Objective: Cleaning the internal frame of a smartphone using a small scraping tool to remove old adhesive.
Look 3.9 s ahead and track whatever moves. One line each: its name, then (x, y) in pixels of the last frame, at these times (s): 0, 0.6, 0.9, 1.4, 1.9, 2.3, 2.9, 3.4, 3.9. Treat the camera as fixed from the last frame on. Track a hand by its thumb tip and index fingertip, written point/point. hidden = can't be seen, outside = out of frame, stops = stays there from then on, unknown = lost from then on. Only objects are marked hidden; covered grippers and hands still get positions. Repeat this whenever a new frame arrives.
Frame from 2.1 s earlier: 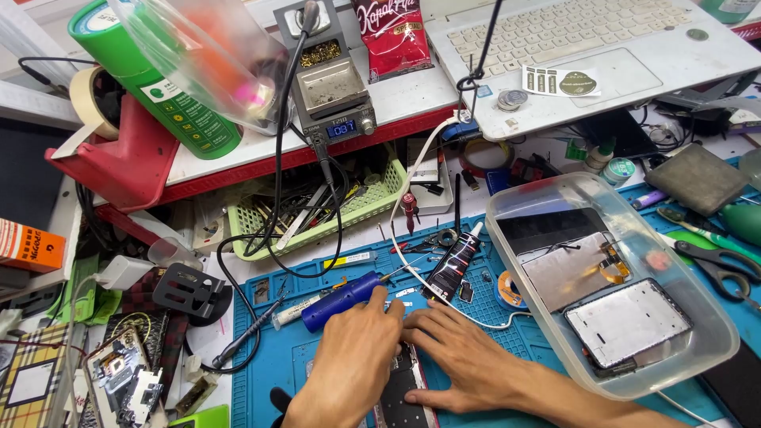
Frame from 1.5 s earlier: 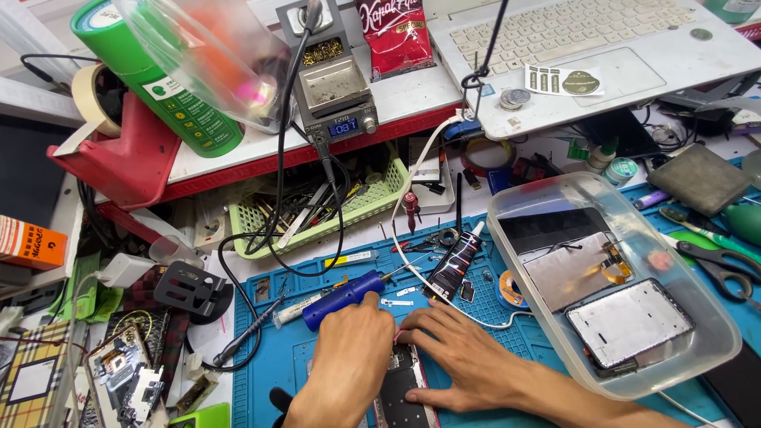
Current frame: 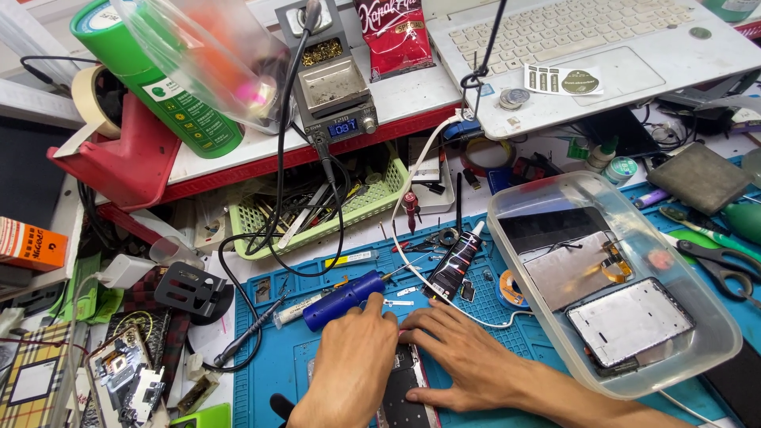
left hand: (375, 352)/(380, 334) (359, 356)/(374, 335) (363, 360)/(382, 335) (360, 361)/(381, 335) (374, 362)/(394, 338) (371, 341)/(381, 323) (386, 353)/(397, 325) (393, 349)/(413, 326) (408, 333)/(406, 319)
right hand: (405, 397)/(398, 343) (408, 355)/(407, 336) (410, 354)/(414, 342) (413, 344)/(415, 340) (412, 347)/(410, 339) (408, 362)/(407, 324) (408, 366)/(413, 332) stops

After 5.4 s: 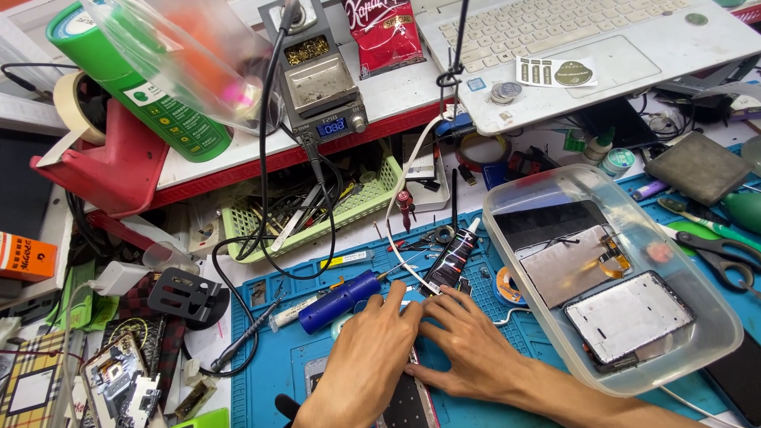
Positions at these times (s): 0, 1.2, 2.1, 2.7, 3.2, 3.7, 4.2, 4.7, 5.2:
left hand: (384, 351)/(407, 317) (387, 353)/(402, 319) (383, 355)/(401, 322) (397, 334)/(391, 322) (400, 342)/(395, 312) (363, 342)/(380, 325) (377, 348)/(401, 317) (388, 349)/(403, 318) (371, 365)/(395, 317)

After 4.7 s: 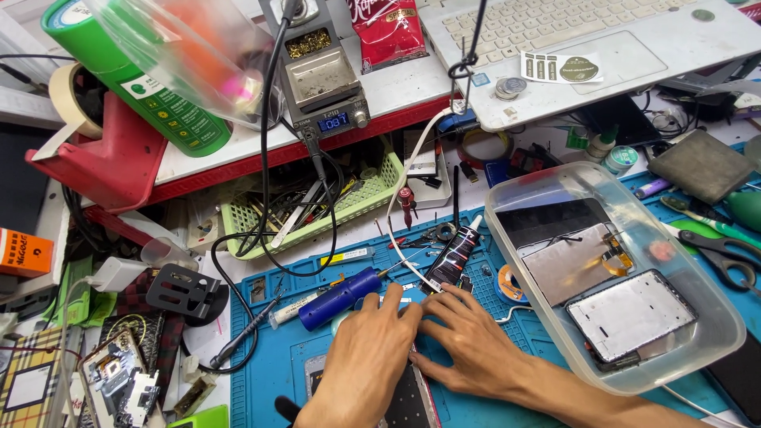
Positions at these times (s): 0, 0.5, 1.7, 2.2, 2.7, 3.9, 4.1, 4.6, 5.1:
left hand: (389, 347)/(405, 316) (371, 363)/(397, 314) (362, 347)/(390, 319) (362, 347)/(389, 321) (359, 353)/(368, 348) (385, 347)/(378, 347) (371, 359)/(373, 361) (373, 367)/(381, 354) (387, 376)/(394, 334)
right hand: (409, 354)/(412, 330) (410, 356)/(411, 331) (413, 337)/(416, 334) (411, 340)/(410, 332) (407, 374)/(397, 335) (405, 378)/(400, 328) stops

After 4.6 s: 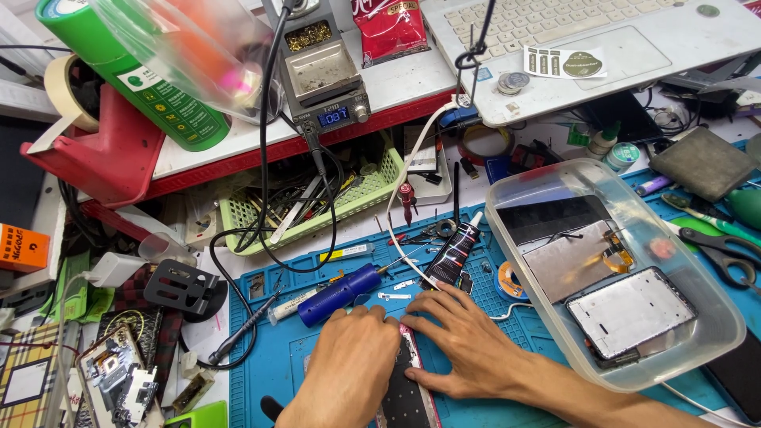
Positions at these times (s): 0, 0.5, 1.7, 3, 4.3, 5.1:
left hand: (373, 364)/(381, 351) (386, 372)/(393, 331) (384, 361)/(388, 339) (378, 373)/(387, 327) (375, 392)/(403, 327) (353, 373)/(377, 351)
right hand: (404, 374)/(399, 323) (405, 373)/(401, 326) (405, 370)/(399, 326) (405, 373)/(399, 326) (407, 382)/(401, 334) (416, 360)/(400, 335)

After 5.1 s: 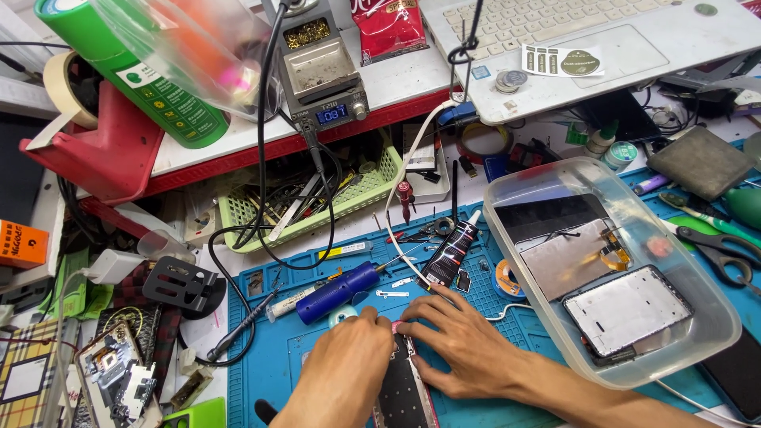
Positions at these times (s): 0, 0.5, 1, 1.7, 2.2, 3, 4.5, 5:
left hand: (351, 370)/(375, 348) (363, 364)/(386, 337) (367, 358)/(390, 338) (334, 369)/(348, 380) (334, 364)/(352, 374) (337, 368)/(355, 370) (339, 361)/(358, 362) (343, 362)/(361, 357)
right hand: (414, 357)/(398, 332) (406, 352)/(411, 348) (403, 346)/(410, 339) (403, 355)/(406, 336) stops

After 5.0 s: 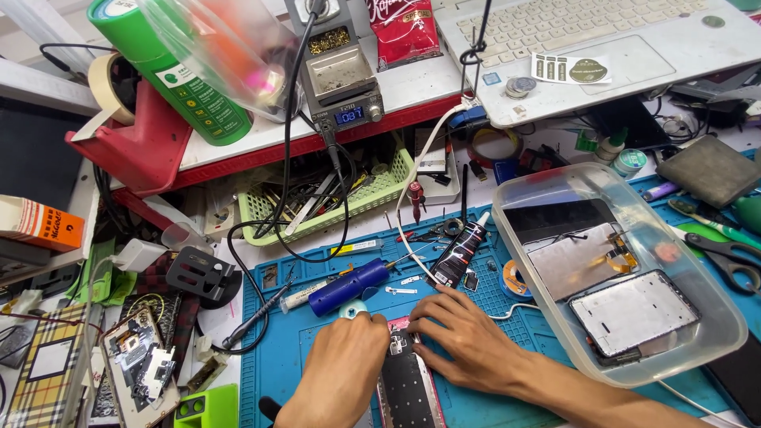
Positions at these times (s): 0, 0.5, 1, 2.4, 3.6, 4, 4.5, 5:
left hand: (352, 353)/(369, 349) (345, 362)/(372, 334) (345, 359)/(373, 336) (336, 370)/(369, 339) (341, 363)/(372, 334) (337, 374)/(366, 334) (371, 352)/(365, 329) (347, 380)/(374, 332)
right hand: (413, 346)/(411, 334) (411, 338)/(405, 318) (416, 328)/(410, 313) (416, 305)/(421, 306) (409, 319)/(407, 316) (410, 321)/(409, 317) (410, 322)/(409, 317) (402, 342)/(390, 321)

